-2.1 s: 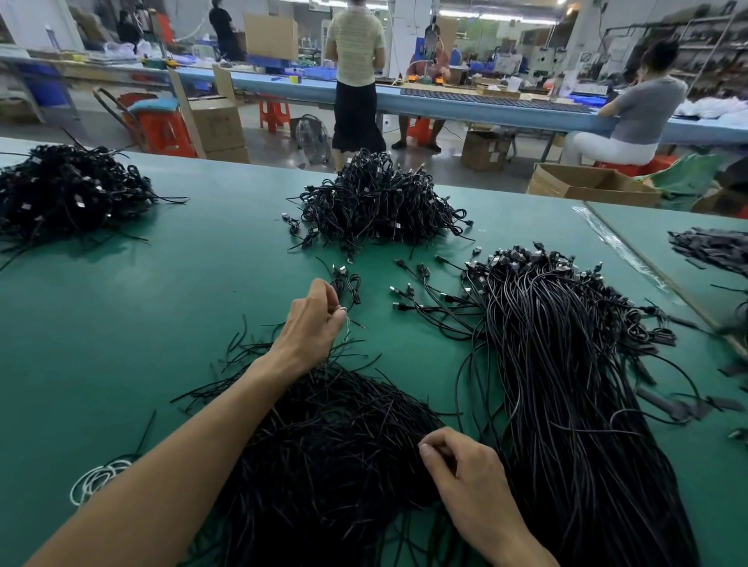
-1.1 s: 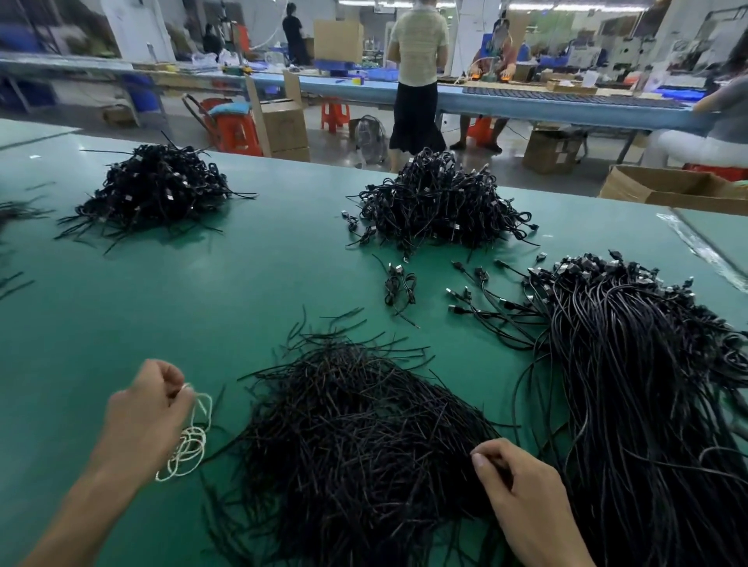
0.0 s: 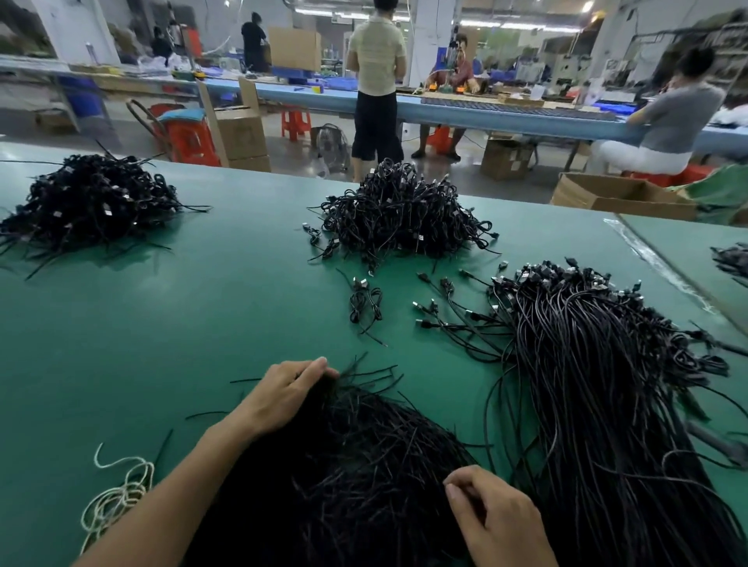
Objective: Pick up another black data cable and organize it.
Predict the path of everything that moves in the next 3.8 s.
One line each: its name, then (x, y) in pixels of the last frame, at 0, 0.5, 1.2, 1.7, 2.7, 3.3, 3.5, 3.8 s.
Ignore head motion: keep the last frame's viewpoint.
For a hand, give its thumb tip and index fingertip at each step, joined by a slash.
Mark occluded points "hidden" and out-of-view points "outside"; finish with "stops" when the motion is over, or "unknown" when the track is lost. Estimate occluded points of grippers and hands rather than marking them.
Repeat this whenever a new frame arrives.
black data cable: hidden hidden hidden hidden (423, 341) (470, 265) (398, 336) (454, 220)
left hand: (323, 360)/(340, 377) (400, 372)/(404, 371) (340, 350)/(326, 337) (314, 353)/(299, 340) (420, 393)/(440, 332) (406, 299)/(396, 359) (291, 289)/(300, 330) (322, 314)/(334, 357)
right hand: (440, 487)/(437, 494) (438, 490)/(436, 496) (507, 436)/(501, 422) (568, 418)/(570, 423) (472, 348)/(458, 366) (542, 286)/(531, 296) (537, 455)/(547, 482) (646, 243)/(619, 246)

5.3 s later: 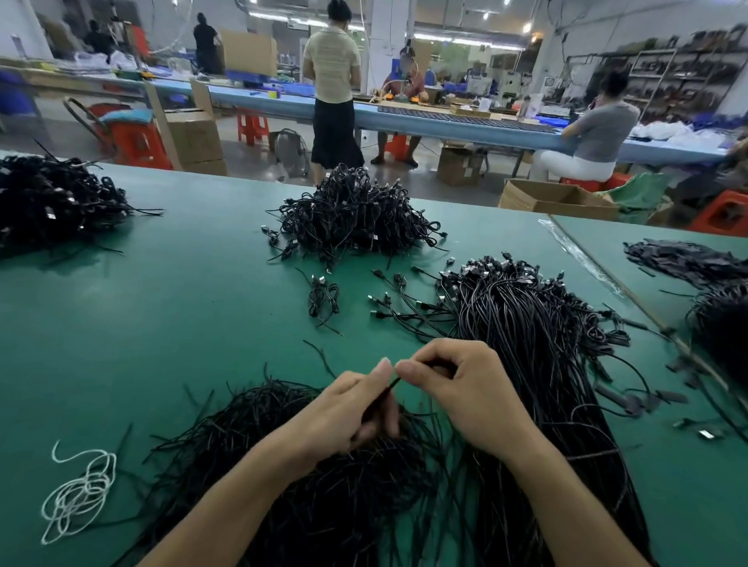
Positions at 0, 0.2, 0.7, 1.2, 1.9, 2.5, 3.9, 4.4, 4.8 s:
black data cable: (386, 390) (362, 372) (370, 399) (355, 376) (358, 412) (324, 381) (365, 381) stops
left hand: (393, 360)/(395, 430) (378, 324)/(377, 375) (388, 352)/(390, 420) (363, 335)/(385, 347) (385, 349)/(354, 400) (326, 339)/(335, 385) (358, 333)/(389, 329) (347, 325)/(394, 353) (360, 329)/(382, 388)
right hand: (393, 362)/(407, 380) (389, 359)/(384, 395) (390, 359)/(398, 375) (373, 407)/(388, 432) (383, 380)/(396, 382) (388, 433)/(386, 429) (375, 370)/(366, 374) (379, 379)/(378, 378) (379, 398)/(375, 412)

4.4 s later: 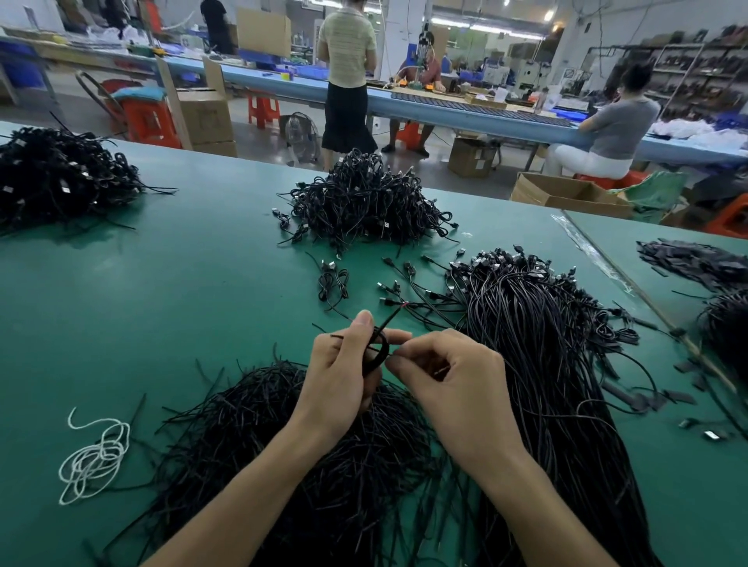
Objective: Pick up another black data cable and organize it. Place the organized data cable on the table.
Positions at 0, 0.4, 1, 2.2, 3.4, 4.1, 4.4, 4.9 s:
black data cable: (374, 359) (377, 363) (374, 413) (382, 408) (405, 401) (391, 385) (416, 419) (398, 395)
left hand: (362, 307)/(408, 337) (374, 312)/(393, 372) (416, 434)/(406, 422) (405, 358)/(409, 379) (408, 374)/(415, 368) (370, 335)/(411, 339) (402, 356)/(390, 347) (408, 391)/(410, 394)
right hand: (392, 362)/(391, 361) (391, 381)/(386, 394) (382, 399)/(379, 404) (413, 375)/(409, 377) (411, 362)/(423, 364) (398, 367)/(423, 369) (395, 378)/(424, 377) (402, 375)/(403, 369)

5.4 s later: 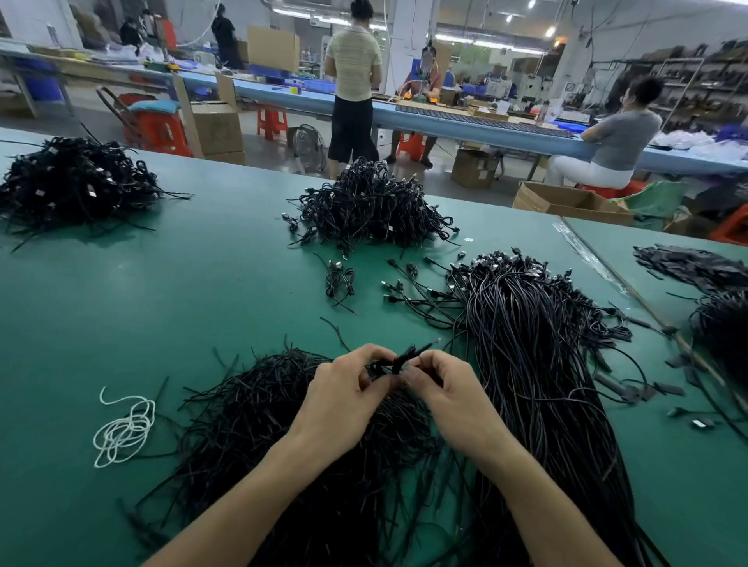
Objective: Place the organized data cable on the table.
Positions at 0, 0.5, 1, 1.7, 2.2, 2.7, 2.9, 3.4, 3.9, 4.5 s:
black data cable: (392, 366) (412, 384) (398, 383) (382, 338) (340, 277) (329, 286) stops
black data cable: hidden hidden hidden hidden hidden hidden (412, 339) (427, 297) (413, 369) (362, 365)
left hand: (400, 373)/(402, 360) (391, 335)/(400, 323) (403, 391)/(399, 387) (391, 344)/(389, 323) (333, 293)/(352, 282) (394, 348)/(405, 312) (410, 337)/(429, 324) (410, 342)/(371, 345) (414, 361)/(384, 396) (349, 296)/(390, 299)
right hand: (402, 367)/(398, 373) (397, 379)/(392, 387) (400, 365)/(399, 374) (408, 371)/(412, 371) (486, 368)/(505, 344) (461, 344)/(462, 352) (410, 344)/(408, 354) (475, 346)/(474, 349) (419, 362)/(412, 363) (383, 393)/(385, 407)

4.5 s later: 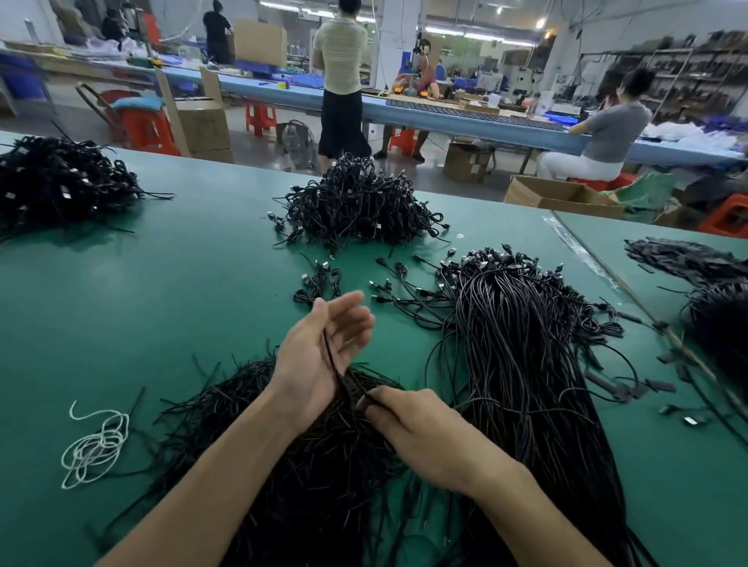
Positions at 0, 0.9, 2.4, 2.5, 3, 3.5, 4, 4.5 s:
black data cable: (341, 375) (361, 358) (358, 395) (362, 393) (350, 371) (326, 360) (340, 366) (357, 363)
black twist tie: hidden hidden hidden hidden hidden hidden (424, 365) (367, 364)
left hand: (327, 302)/(370, 304) (353, 303)/(374, 291) (388, 343)/(352, 386) (384, 342)/(358, 384) (351, 340)/(364, 386) (327, 333)/(338, 373) (342, 343)/(355, 376) (343, 319)/(391, 341)
right hand: (363, 404)/(367, 419) (393, 396)/(394, 421) (386, 371)/(393, 370) (386, 366)/(393, 367) (398, 346)/(396, 364) (398, 416)/(405, 419) (429, 360)/(428, 366) (374, 366)/(375, 363)

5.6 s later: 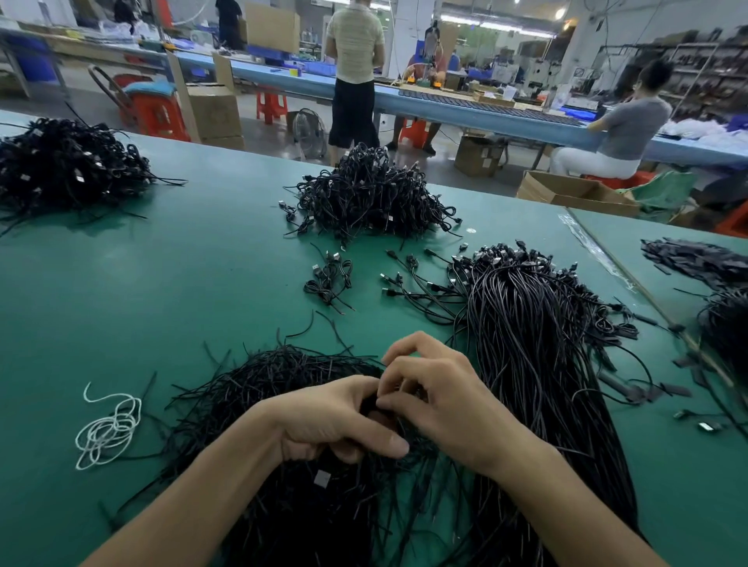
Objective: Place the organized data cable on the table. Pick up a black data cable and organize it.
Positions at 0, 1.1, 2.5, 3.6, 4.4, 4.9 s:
black data cable: (368, 412) (397, 376) (394, 363) (390, 362) (391, 360) (326, 279)
left hand: (408, 450)/(408, 418) (402, 372)/(431, 354) (356, 318)/(390, 287) (369, 317)/(417, 334) (382, 351)/(399, 350) (334, 284)/(339, 262)
right hand: (379, 395)/(380, 401) (405, 356)/(417, 357) (393, 371)/(410, 369) (395, 369)/(419, 372) (394, 368)/(415, 370) (475, 370)/(495, 359)

